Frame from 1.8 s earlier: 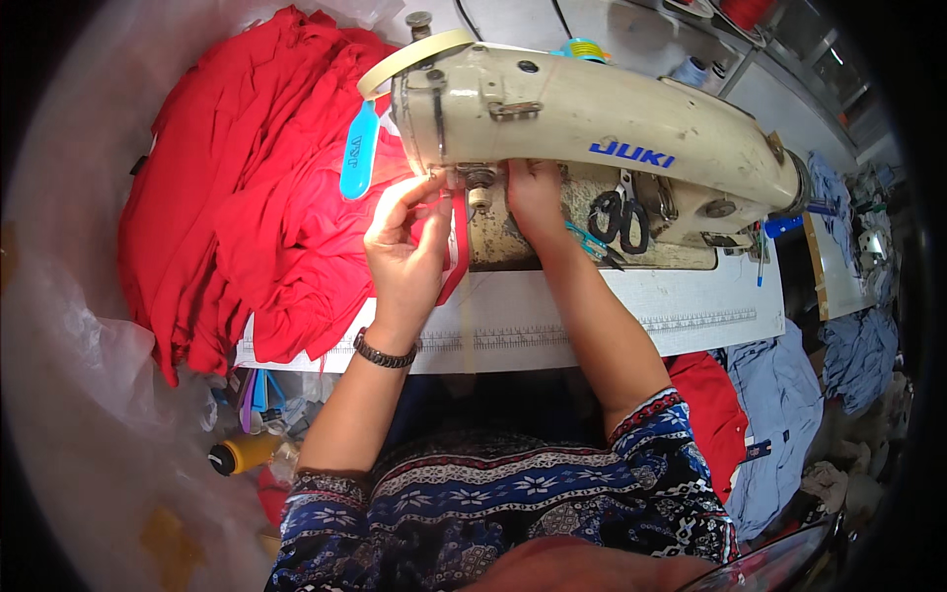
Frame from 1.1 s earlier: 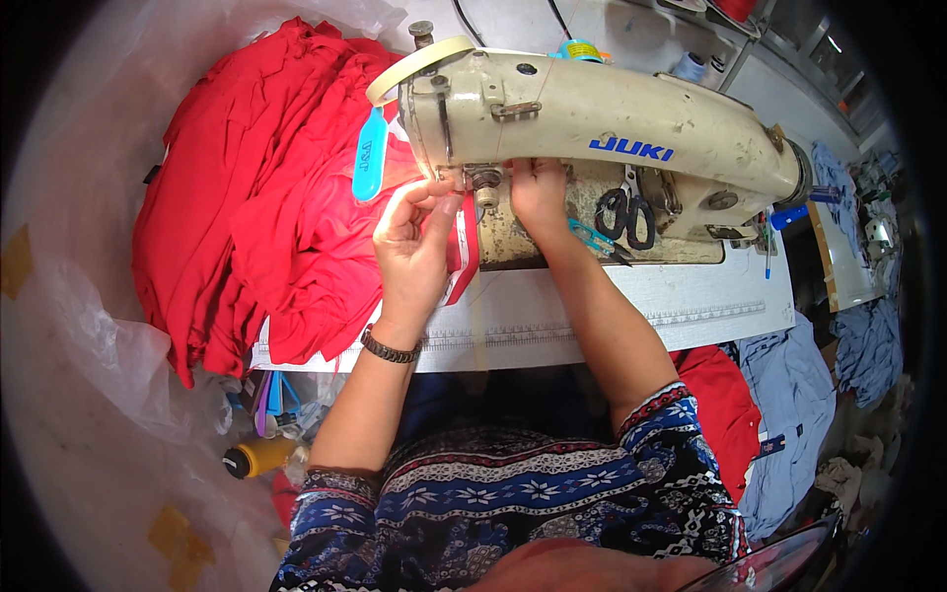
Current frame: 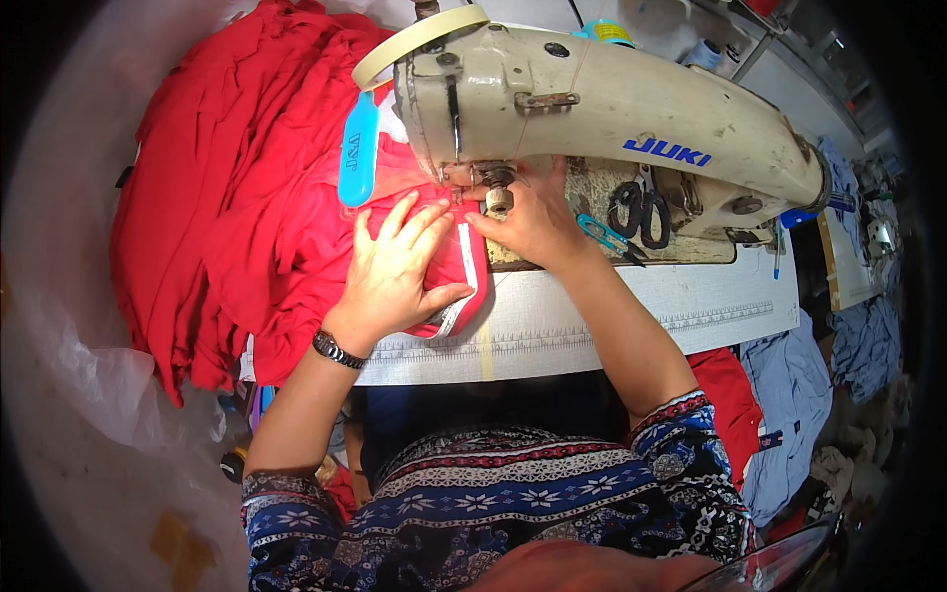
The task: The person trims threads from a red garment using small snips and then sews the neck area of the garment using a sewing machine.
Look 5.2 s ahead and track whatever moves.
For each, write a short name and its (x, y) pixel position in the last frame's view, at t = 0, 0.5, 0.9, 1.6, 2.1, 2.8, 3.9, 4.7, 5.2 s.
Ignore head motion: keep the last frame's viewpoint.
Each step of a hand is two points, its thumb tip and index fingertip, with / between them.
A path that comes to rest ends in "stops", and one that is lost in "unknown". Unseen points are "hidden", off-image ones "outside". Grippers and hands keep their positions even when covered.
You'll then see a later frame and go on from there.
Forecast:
red garment with white neck tape: (348, 249) (346, 242) (348, 242) (344, 251) (343, 251) (358, 249) (332, 227) stops
left hand: (463, 290)/(450, 216) (465, 287)/(444, 203) (469, 287)/(448, 204) (461, 282)/(444, 201) (463, 281)/(444, 201) (454, 296)/(467, 276) (428, 211)/(435, 175) (429, 185)/(441, 170) (430, 185)/(433, 184)
right hand: (470, 217)/(477, 197) (477, 214)/(480, 196) (503, 212)/(506, 193) (827, 159)/(815, 151) (806, 210)/(797, 201) (503, 258)/(483, 227) (463, 198)/(476, 201) (474, 196)/(491, 204) (474, 201)/(490, 209)

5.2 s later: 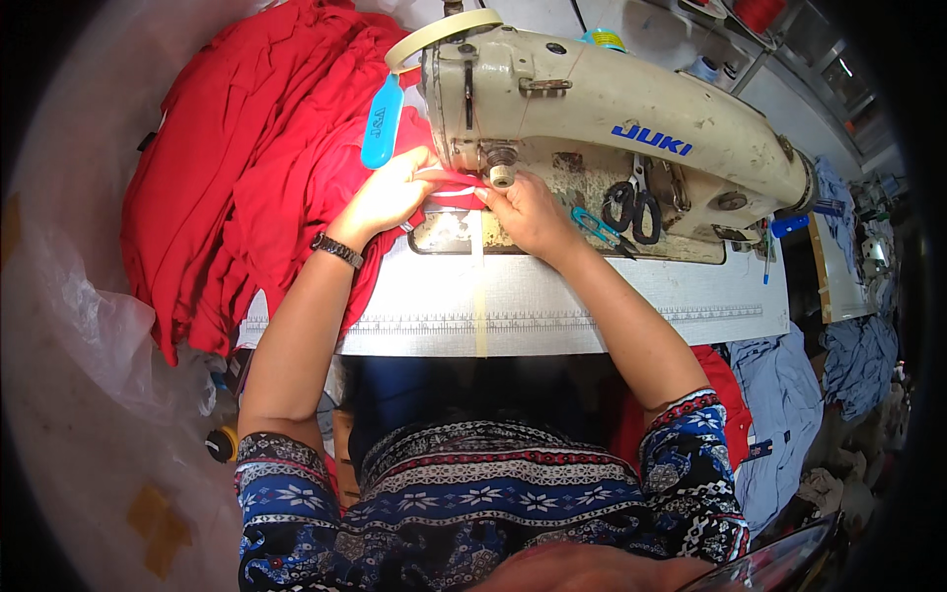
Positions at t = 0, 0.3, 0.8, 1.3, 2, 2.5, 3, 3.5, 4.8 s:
red garment with white neck tape: (337, 207) (338, 206) (346, 225) (335, 216) (336, 212) (332, 211) (332, 210) (340, 201) (331, 224)
small teal thread snips: (599, 229) (599, 229) (599, 229) (599, 229) (599, 229) (599, 229) (599, 229) (599, 229) (428, 207)
left hand: (436, 177)/(439, 177) (430, 200)/(437, 195) (446, 269)/(461, 220) (449, 240)/(453, 205) (435, 238)/(448, 194) (436, 238)/(444, 193) (435, 233)/(441, 191) (435, 228)/(442, 197) (428, 220)/(423, 200)
right hand: (477, 193)/(491, 202) (481, 216)/(476, 208) (483, 227)/(484, 224) (465, 253)/(472, 215) (458, 259)/(470, 216) (459, 253)/(472, 213) (459, 248)/(471, 209) (456, 246)/(470, 208) (468, 242)/(473, 202)

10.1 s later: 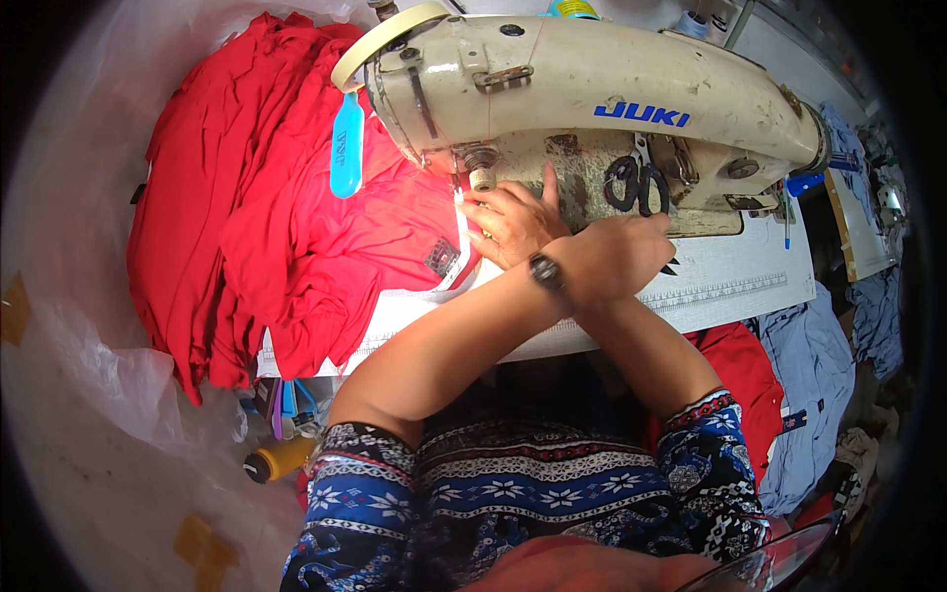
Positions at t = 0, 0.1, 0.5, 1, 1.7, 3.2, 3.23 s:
red garment with white neck tape: (355, 244) (355, 244) (331, 233) stops
left hand: (640, 268)/(658, 258) (636, 269)/(653, 258) (446, 242)/(457, 218) (429, 238)/(441, 205) (425, 239)/(439, 199) (420, 227)/(438, 194) (419, 226)/(438, 193)
right hand: (472, 238)/(464, 204) (473, 238)/(466, 210) (470, 235)/(467, 228) stops

